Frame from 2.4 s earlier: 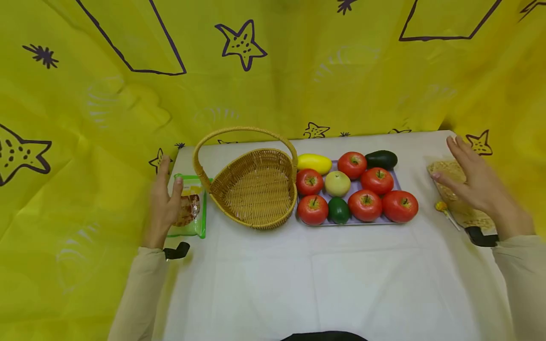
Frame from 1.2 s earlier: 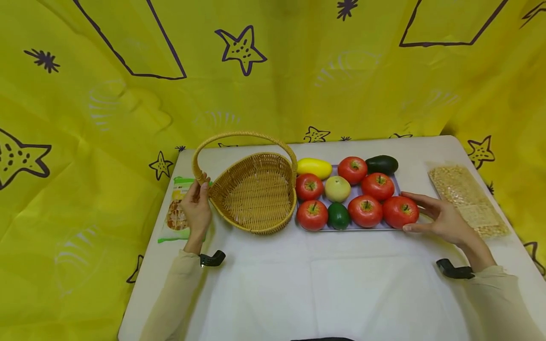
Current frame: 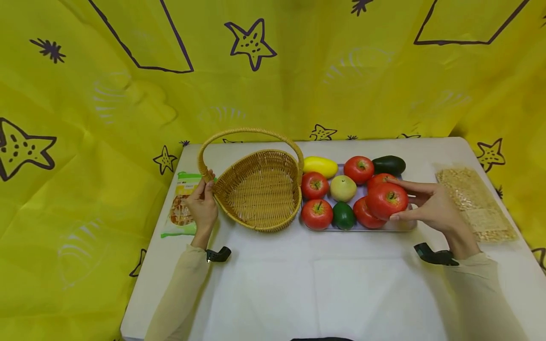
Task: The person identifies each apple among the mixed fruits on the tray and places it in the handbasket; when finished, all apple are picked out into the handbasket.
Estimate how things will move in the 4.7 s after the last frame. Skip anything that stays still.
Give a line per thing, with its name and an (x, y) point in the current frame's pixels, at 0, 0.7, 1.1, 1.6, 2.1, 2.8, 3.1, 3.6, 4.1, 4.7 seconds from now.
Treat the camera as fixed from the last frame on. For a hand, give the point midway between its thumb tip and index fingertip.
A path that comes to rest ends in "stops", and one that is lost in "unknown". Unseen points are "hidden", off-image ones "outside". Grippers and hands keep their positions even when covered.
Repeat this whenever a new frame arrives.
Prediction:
red apple: (387, 201) (337, 197) (308, 199) (278, 195) (253, 186) (244, 173) (241, 174) (243, 176) stops
right hand: (398, 199) (346, 196) (315, 197) (284, 193) (258, 185) (246, 171) (244, 173) (246, 177) stops

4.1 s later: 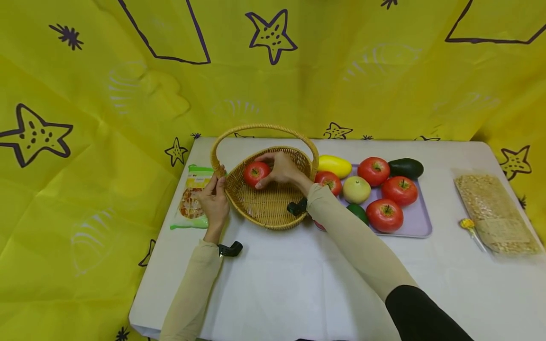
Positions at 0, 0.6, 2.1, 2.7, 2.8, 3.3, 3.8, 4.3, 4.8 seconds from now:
red apple: (385, 215) (385, 215) (385, 215) (385, 215) (385, 215) (385, 215) (390, 218) (391, 220) (400, 224)
right hand: (259, 175) (261, 175) (314, 199) (376, 207) (386, 208) (400, 214) (394, 218) (392, 222) (401, 224)

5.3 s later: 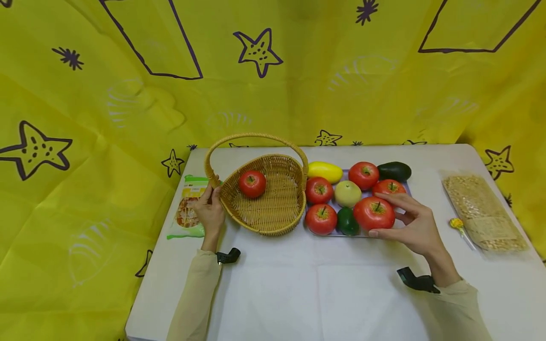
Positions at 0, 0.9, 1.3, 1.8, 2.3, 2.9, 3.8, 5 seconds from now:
red apple: (374, 214) (325, 194) (299, 191) (279, 187) (268, 177) (266, 171) (269, 168) (271, 176)
right hand: (383, 213) (332, 195) (305, 191) (283, 184) (271, 174) (267, 167) (271, 166) (273, 174)

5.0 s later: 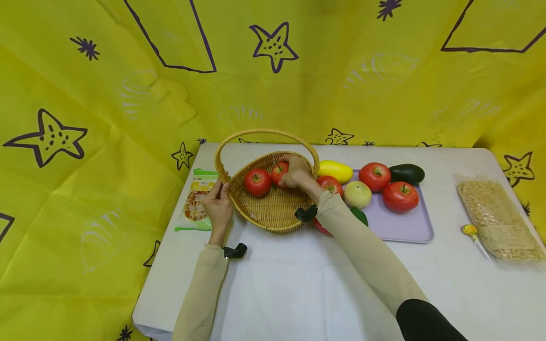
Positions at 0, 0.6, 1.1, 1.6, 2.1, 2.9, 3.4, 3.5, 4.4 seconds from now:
red apple: (322, 227) (322, 227) (322, 227) (322, 227) (322, 227) (322, 227) (335, 221) stops
right hand: (283, 171) (283, 171) (277, 168) (300, 188) (325, 203) (331, 218) stops

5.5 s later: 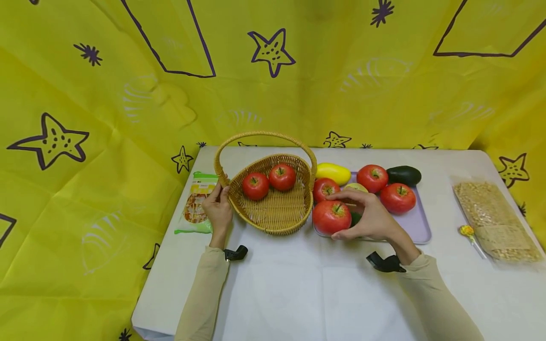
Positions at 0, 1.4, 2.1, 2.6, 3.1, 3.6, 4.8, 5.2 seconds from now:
red apple: (332, 218) (292, 197) (273, 193) (267, 193) (261, 199) (262, 202) (261, 211) (262, 211)
right hand: (336, 217) (295, 199) (274, 194) (268, 195) (265, 201) (265, 203) (263, 211) (265, 211)

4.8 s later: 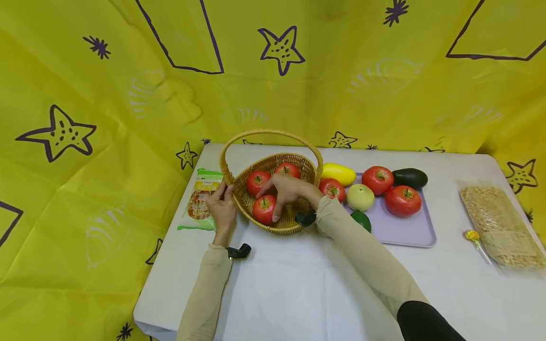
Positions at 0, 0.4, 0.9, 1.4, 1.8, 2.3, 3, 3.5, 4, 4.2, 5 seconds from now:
right hand: (268, 209) (270, 210) (272, 209) (272, 208) (270, 207) (288, 201) (338, 195) (333, 194) stops

